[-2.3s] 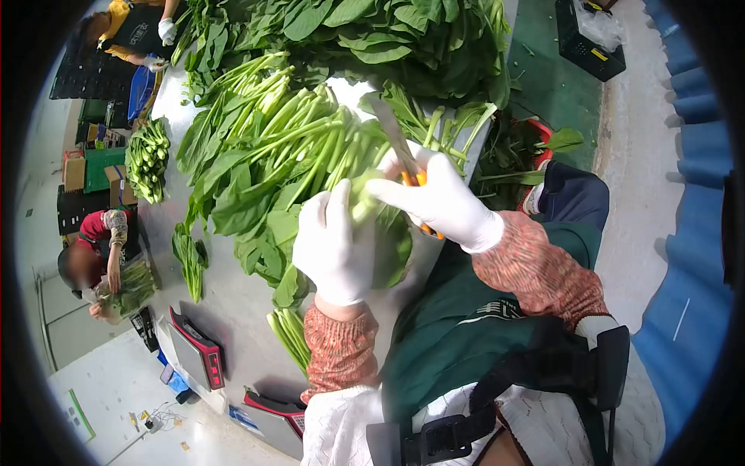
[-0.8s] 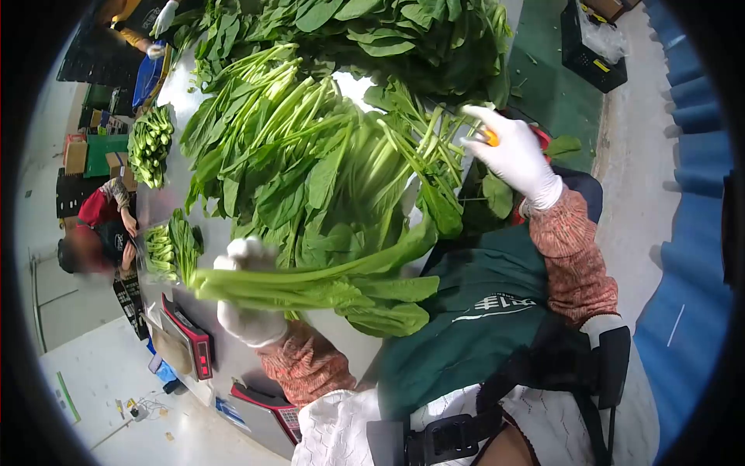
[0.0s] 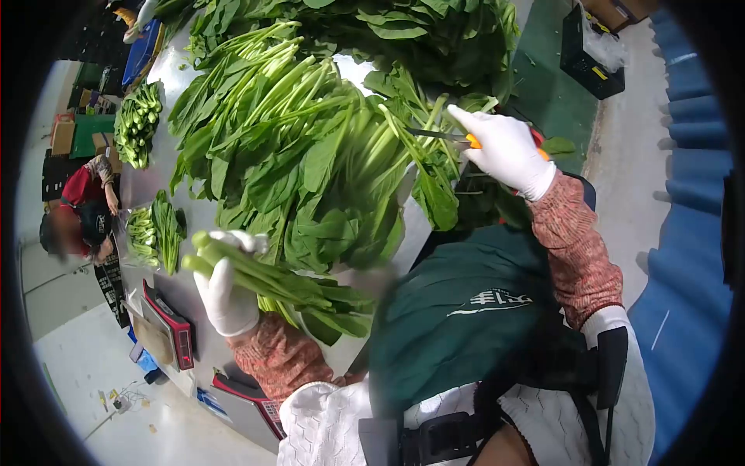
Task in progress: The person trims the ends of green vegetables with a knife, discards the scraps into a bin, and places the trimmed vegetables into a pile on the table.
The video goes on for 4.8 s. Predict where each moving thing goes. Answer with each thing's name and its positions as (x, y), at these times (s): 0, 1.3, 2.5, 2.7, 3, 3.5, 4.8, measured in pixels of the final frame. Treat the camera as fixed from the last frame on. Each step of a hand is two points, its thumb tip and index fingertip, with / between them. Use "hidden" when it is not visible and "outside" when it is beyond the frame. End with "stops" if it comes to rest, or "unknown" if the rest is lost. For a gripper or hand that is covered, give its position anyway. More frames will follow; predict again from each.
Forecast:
orange-handled knife: (468, 140) (473, 146) (493, 141) (467, 143) (475, 139) (464, 144) (473, 152)
bunch of leafy greens: (279, 285) (408, 186) (221, 343) (238, 336) (269, 330) (259, 317) hidden
bunch of leafy greens: (277, 331) (277, 331) (277, 331) (277, 331) (277, 331) (259, 326) hidden
loose leaf and stem scraps: (428, 151) (428, 151) (428, 151) (428, 151) (428, 151) (428, 151) (435, 175)
left hand: (221, 263)/(221, 236) (404, 169)/(395, 149) (165, 335)/(160, 326) (225, 310)/(212, 312) (257, 306)/(222, 314) (256, 306)/(245, 307) (226, 279)/(210, 269)
right hand: (469, 143)/(458, 120) (450, 139)/(445, 122) (472, 140)/(463, 137) (445, 144)/(438, 141) (451, 137)/(446, 134) (443, 144)/(438, 142) (456, 147)/(448, 138)

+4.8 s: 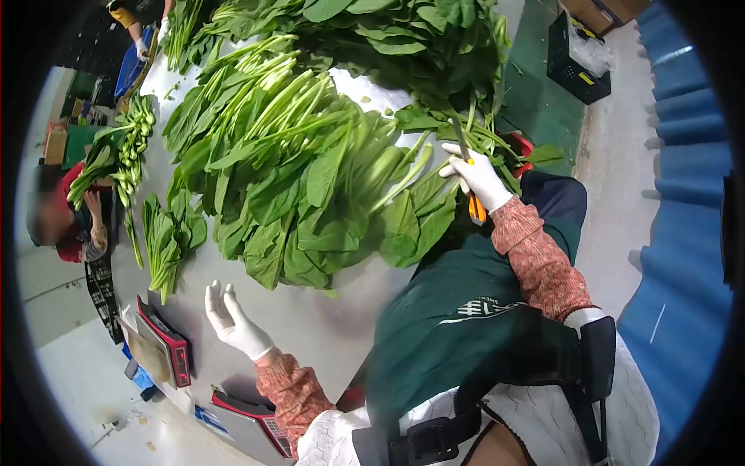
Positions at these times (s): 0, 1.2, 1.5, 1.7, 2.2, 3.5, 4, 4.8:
orange-handled knife: (469, 163) (538, 151) (412, 144) (408, 151) (460, 177) (476, 179) (361, 140) (473, 228)
bunch of leafy greens: hidden hidden (384, 182) (388, 184) (417, 181) (400, 219) (354, 264) (406, 179)
loose leaf and stem scraps: (433, 186) (511, 164) hidden hidden hidden hidden hidden hidden
left hand: (227, 295)/(211, 285) (491, 194)/(492, 166) (456, 216)/(455, 203) (397, 195)/(387, 168) (426, 185)/(409, 160) (416, 221)/(418, 203) (381, 265)/(371, 243) (411, 144)/(403, 129)
right hand: (453, 159)/(444, 151) (529, 143)/(527, 137) (409, 147)/(402, 136) (402, 165)/(404, 156) (464, 180)/(451, 155) (468, 198)/(468, 189) (357, 142)/(342, 137) (457, 227)/(434, 216)

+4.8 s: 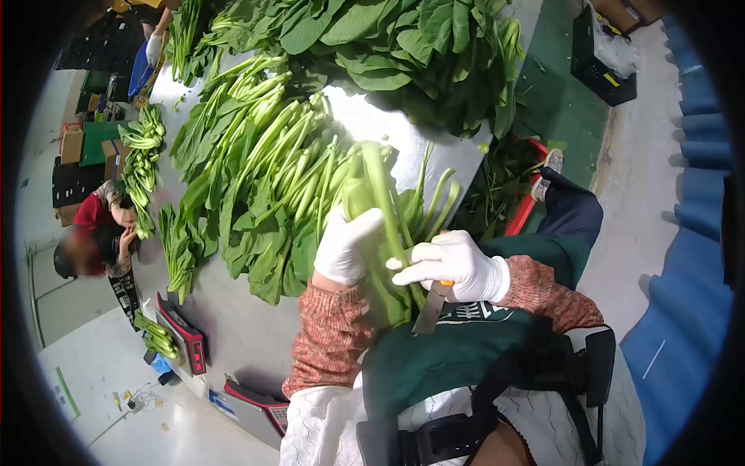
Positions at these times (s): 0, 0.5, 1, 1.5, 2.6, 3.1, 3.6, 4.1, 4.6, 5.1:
orange-handled knife: (442, 289) (475, 191) (493, 190) (371, 146) (370, 168) (418, 201) (447, 213) (457, 212) (476, 163) (417, 243)
bunch of leafy greens: (378, 239) (415, 228) (407, 252) (318, 300) (257, 326) (358, 269) (386, 240) (387, 250) (240, 315) (250, 383)
loose leaf and stem scraps: (428, 204) (428, 204) (428, 204) (428, 204) (428, 204) (428, 204) (428, 204) (428, 204) (428, 204) (403, 253)
left hand: (380, 209)/(380, 183) (437, 234)/(427, 197) (428, 260)/(420, 227) (346, 306)/(339, 283) (277, 313)/(263, 301) (356, 273)/(330, 237) (394, 251)/(380, 221) (396, 252)/(386, 215) (149, 353)/(144, 327) (200, 370)/(193, 358)
right hand: (430, 282)/(401, 279) (482, 190)/(463, 162) (465, 208)/(441, 188) (348, 152)/(352, 147) (354, 183)/(345, 170) (364, 210)/(372, 196) (451, 207)/(431, 176) (425, 229)/(414, 193) (472, 163)/(452, 147) (417, 253)/(381, 221)

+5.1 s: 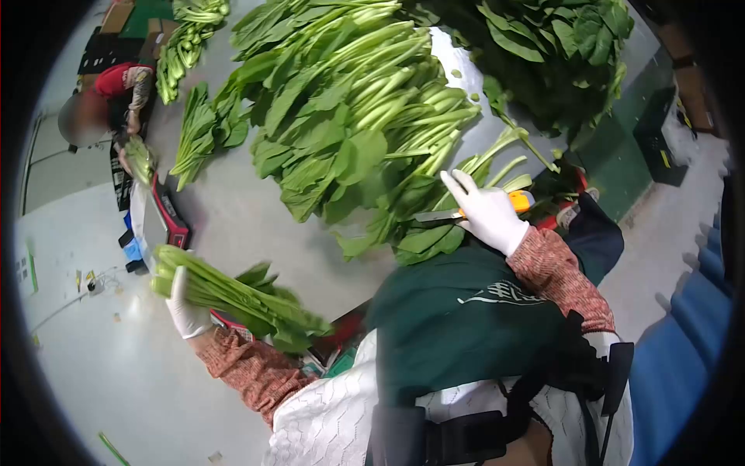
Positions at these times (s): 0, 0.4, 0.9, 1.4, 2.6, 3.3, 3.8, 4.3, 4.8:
orange-handled knife: (471, 211) (524, 213) (576, 217) (503, 189) (474, 137) (566, 164) (570, 184) (567, 192) (497, 160)
bunch of leafy greens: (239, 299) (290, 267) stops
bunch of leafy greens: hidden hidden (441, 160) (464, 190) (440, 234) (465, 219) (507, 180) (470, 190) (370, 237)
loose leaf and stem scraps: (448, 216) (498, 203) hidden hidden hidden hidden hidden hidden hidden
loose leaf and stem scraps: hidden hidden hidden hidden hidden (476, 162) (460, 180) (446, 194) (446, 194)
left hand: (182, 268)/(177, 252) (258, 226)/(234, 224) (440, 178)/(436, 156) (454, 201)/(463, 174) (449, 238)/(449, 224) (465, 192)/(475, 171) (495, 190)/(500, 169) (481, 189)/(479, 178) (351, 195)/(352, 166)
right hand: (465, 221)/(448, 173) (523, 211)/(520, 201) (567, 216)/(568, 193) (508, 196)/(502, 167) (469, 142)/(465, 116) (527, 167)/(525, 157) (542, 181)/(536, 161) (557, 182)/(557, 176) (471, 157)/(462, 141)

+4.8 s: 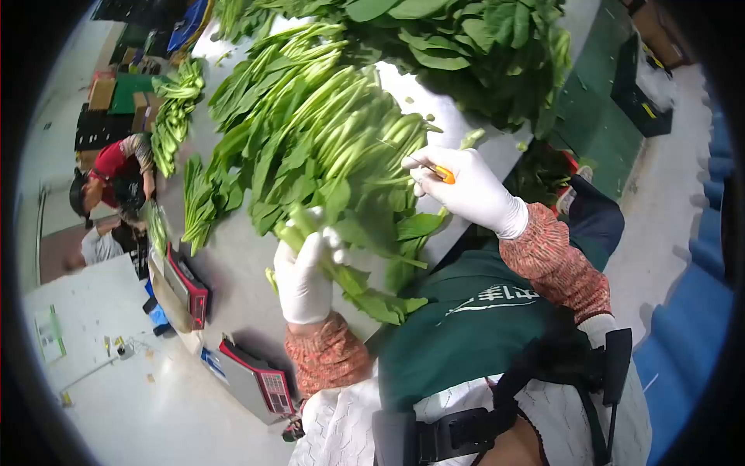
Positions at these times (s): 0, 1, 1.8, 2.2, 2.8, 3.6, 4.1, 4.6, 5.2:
orange-handled knife: (442, 174) (404, 155) (491, 164) (470, 199) (452, 194) (386, 168) (397, 159) (432, 151) (461, 163)
bunch of leafy greens: (340, 268) (324, 258) (403, 223) (411, 224) (396, 225) (298, 266) (357, 193) (365, 200) (388, 199)
left hand: (315, 237)/(315, 212) (346, 249)/(337, 238) (405, 219)/(395, 197) (433, 224)/(425, 214) (407, 225)/(404, 214) (310, 257)/(299, 232) (352, 191)/(341, 175) (364, 205)/(358, 186) (395, 204)/(384, 183)
right hand: (416, 179)/(408, 166) (387, 167)/(391, 156) (458, 173)/(452, 163) (480, 196)/(453, 164) (430, 205)/(431, 194) (358, 158)/(368, 157) (373, 160)/(377, 150) (401, 162)/(391, 151) (426, 173)/(418, 156)

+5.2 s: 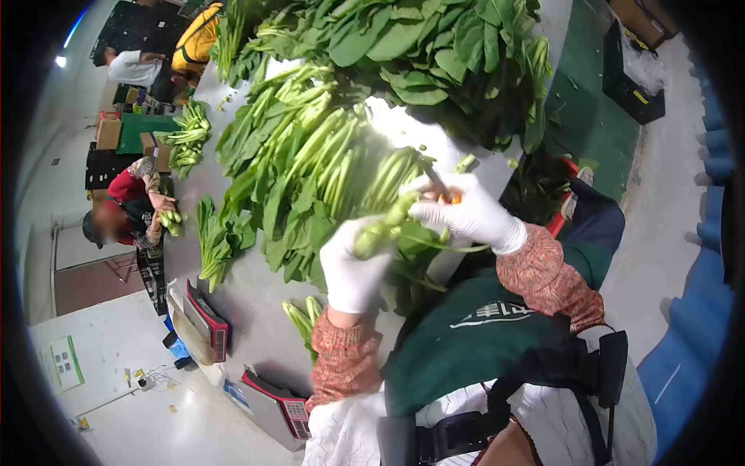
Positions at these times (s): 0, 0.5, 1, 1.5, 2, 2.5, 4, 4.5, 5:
orange-handled knife: (446, 193) (437, 211) (465, 183) (440, 204) (439, 206) (443, 201) (418, 200) (425, 242) (527, 210)
bunch of leafy greens: (304, 323) (304, 323) (304, 323) (304, 323) (304, 323) (259, 337) (211, 235) hidden hidden
bunch of leafy greens: (384, 233) (387, 240) (317, 284) (237, 354) (311, 338) (300, 337) (208, 238) hidden hidden
loose leaf and stem scraps: (421, 250) (421, 250) (421, 250) (421, 250) (421, 250) (421, 250) (421, 250) (421, 250) (451, 225)
left hand: (391, 237)/(379, 220) (391, 241)/(386, 220) (228, 278)/(225, 251) (213, 344)/(204, 341) (328, 320)/(274, 310) (281, 315)/(264, 315) (206, 253)/(224, 256) (207, 282)/(212, 272) (370, 282)/(374, 276)
right hand: (414, 207)/(407, 191) (436, 208)/(421, 182) (448, 186)/(443, 178) (427, 212)/(420, 200) (427, 214)/(421, 201) (431, 206)/(424, 196) (410, 206)/(404, 190) (418, 248)/(417, 211) (517, 208)/(521, 198)

